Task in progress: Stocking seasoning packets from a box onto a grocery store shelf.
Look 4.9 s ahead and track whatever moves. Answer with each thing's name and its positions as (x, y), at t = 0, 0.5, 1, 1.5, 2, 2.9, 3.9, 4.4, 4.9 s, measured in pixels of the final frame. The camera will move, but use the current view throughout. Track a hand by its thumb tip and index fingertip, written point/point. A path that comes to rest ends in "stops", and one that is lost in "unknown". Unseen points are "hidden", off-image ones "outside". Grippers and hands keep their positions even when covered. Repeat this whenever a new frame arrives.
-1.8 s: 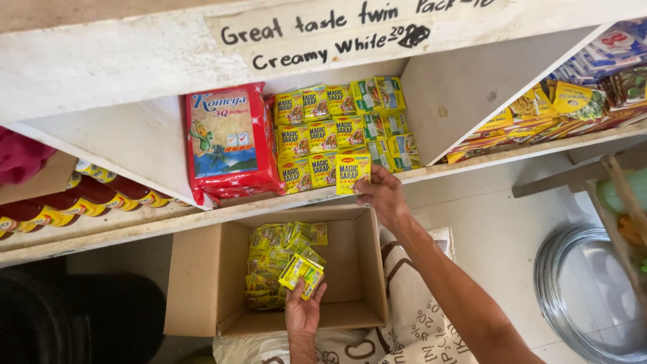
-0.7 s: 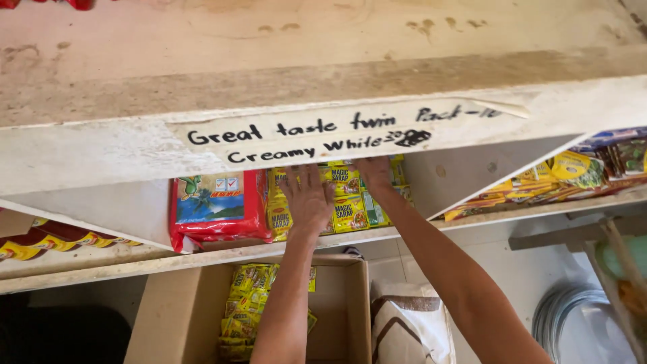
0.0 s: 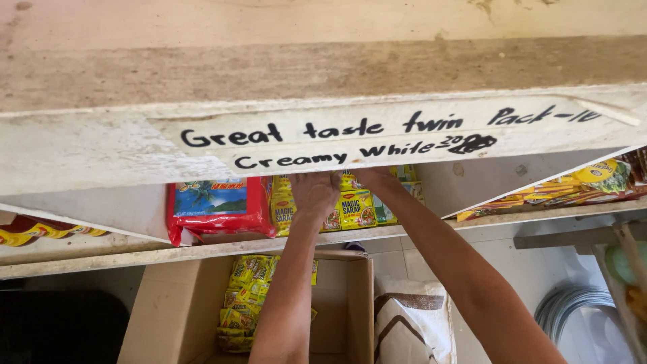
yellow Magic Sarap seasoning packet: hidden hidden hidden hidden hidden hidden (285, 310) (296, 302) (276, 299)
left hand: (340, 172)/(329, 162) (343, 257)/(325, 223) (298, 317)/(277, 292) (304, 316)/(283, 290) (302, 318)/(283, 292) (301, 318)/(280, 294) (224, 322)/(226, 311) (228, 319)/(238, 306) (249, 308)/(248, 301)
right hand: (346, 156)/(352, 142) (344, 190)/(345, 176) (290, 200)/(289, 180) (288, 180)/(288, 159) (288, 179)/(291, 164) (284, 196)/(286, 174) (288, 285)/(283, 276) (298, 305)/(292, 286) (290, 312)/(285, 305)

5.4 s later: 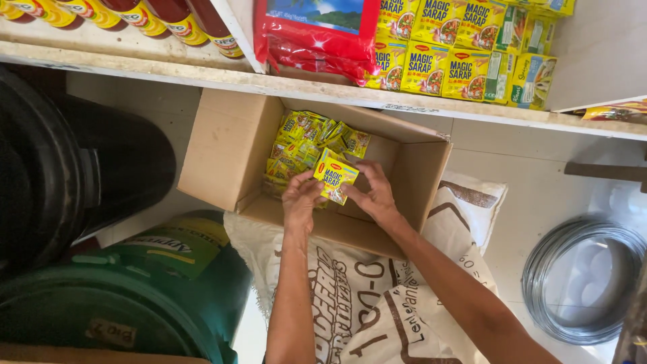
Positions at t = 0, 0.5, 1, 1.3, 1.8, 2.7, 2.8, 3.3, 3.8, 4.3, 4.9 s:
yellow Magic Sarap seasoning packet: (335, 176) (337, 180) (355, 175) (370, 153) (392, 122) (391, 55) (391, 53) (390, 52) (388, 50) stops
left hand: (322, 184)/(313, 173) (328, 187)/(325, 180) (347, 180)/(346, 180) (362, 163)/(359, 156) (383, 135)/(377, 119) (391, 135)/(391, 67) (391, 135)/(391, 67) (389, 134)/(388, 68) (384, 130)/(385, 64) (372, 120)/(380, 63) (375, 127)/(382, 64)
right hand: (344, 187)/(354, 165) (339, 186)/(341, 174) (365, 182)/(368, 164) (383, 170)/(384, 158) (409, 142)/(408, 124) (395, 74)/(399, 55) (396, 73)/(398, 56) (399, 73)/(401, 58) (397, 69)/(395, 49) (393, 75)/(394, 52) (398, 43)/(400, 5)

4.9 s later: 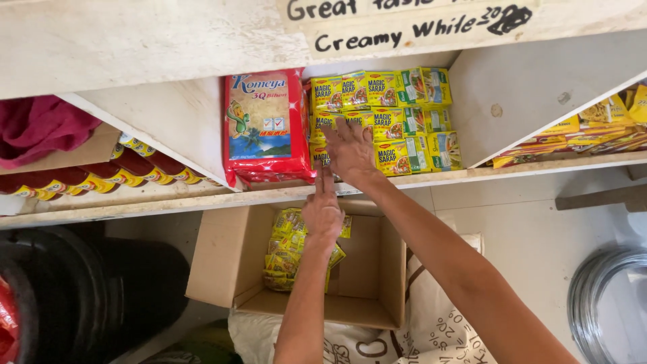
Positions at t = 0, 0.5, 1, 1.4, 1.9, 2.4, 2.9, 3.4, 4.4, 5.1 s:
yellow Magic Sarap seasoning packet: (345, 226) (345, 226) (345, 226) (345, 226) (345, 226) (345, 226) (340, 230) (339, 243) (377, 296) (380, 323)
left hand: (335, 211)/(325, 167) (336, 213)/(324, 167) (334, 225)/(339, 187) (286, 251)/(279, 232) (289, 265)/(273, 250) (298, 272)/(283, 257) (300, 270)/(288, 254) (322, 248)/(315, 238) (381, 308)/(366, 277) (384, 335)/(369, 307)
right hand: (330, 153)/(324, 131) (330, 156)/(322, 136) (351, 188)/(346, 176) (342, 231)/(331, 220) (350, 244)/(350, 237) (342, 238)/(345, 236) (345, 230)/(349, 230) (355, 253)/(359, 247) (386, 306)/(379, 290) (402, 338)/(396, 309)

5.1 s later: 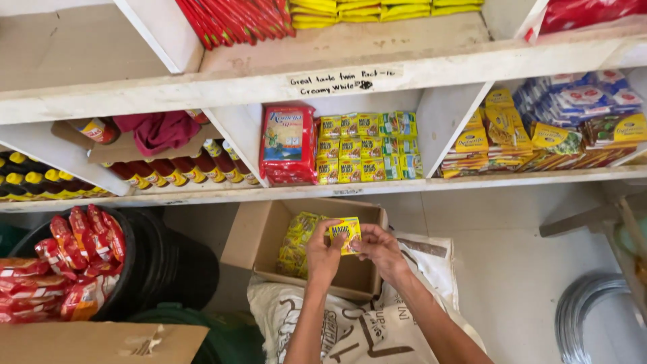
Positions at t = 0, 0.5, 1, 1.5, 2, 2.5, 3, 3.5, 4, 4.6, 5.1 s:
yellow Magic Sarap seasoning packet: (344, 236) (347, 234) (348, 225) (345, 219) (347, 183) hidden hidden hidden hidden hidden hidden
left hand: (343, 236)/(336, 220) (341, 241)/(345, 224) (338, 234)/(339, 219) (339, 231)/(336, 213) (335, 201)/(333, 183) (330, 178)/(324, 155) (332, 187)/(328, 166) (333, 193)/(330, 171) (333, 197)/(330, 175) (322, 235)/(317, 217) (318, 265)/(309, 254)
right hand: (355, 243)/(355, 231) (358, 245)/(358, 234) (360, 236)/(362, 224) (360, 231)/(358, 220) (358, 194)/(357, 184) (347, 148)/(349, 144) (349, 139)/(353, 134) (340, 139)/(343, 133) (337, 145)/(339, 138) (344, 200)/(345, 195) (363, 266)/(358, 255)

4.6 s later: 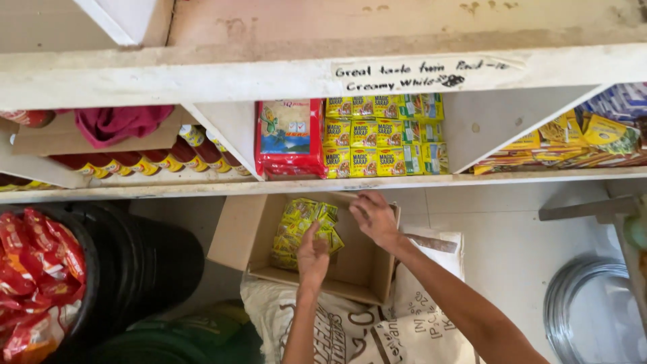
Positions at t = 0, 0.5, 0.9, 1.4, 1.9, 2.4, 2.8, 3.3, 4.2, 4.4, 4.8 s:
left hand: (322, 244)/(316, 222) (314, 269)/(303, 255) (322, 282)/(308, 265) (317, 283)/(307, 268) (321, 282)/(314, 268) (335, 266)/(328, 252) (328, 252)/(319, 242) (310, 253)/(302, 241) (307, 254)/(300, 247) (307, 255)/(298, 250) (305, 255)/(297, 252)
right hand: (352, 208)/(354, 203) (368, 276)/(363, 264) (370, 282)/(362, 269) (365, 277)/(360, 269) (364, 276)/(361, 272) (358, 273)/(359, 270) (358, 273)/(358, 270) (361, 274)/(359, 270) stops

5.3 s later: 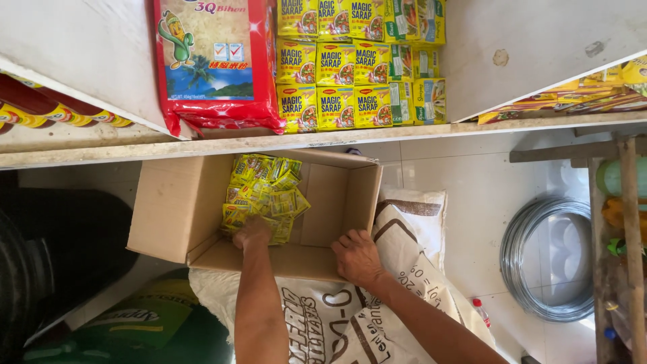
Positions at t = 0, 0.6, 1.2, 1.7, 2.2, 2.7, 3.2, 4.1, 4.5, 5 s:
yellow Magic Sarap seasoning packet: hidden hidden (293, 211) (296, 224) (303, 226) (300, 226) (297, 221) (302, 221) (292, 216) (298, 218)
left hand: (261, 225)/(254, 220) (254, 213)/(253, 216) (283, 206)/(281, 202) (295, 231)/(286, 214) (293, 224)/(293, 215) (301, 227)/(291, 215) (291, 220)/(290, 218) (300, 226)/(293, 219) (290, 223)/(279, 212) (294, 223)/(285, 214)

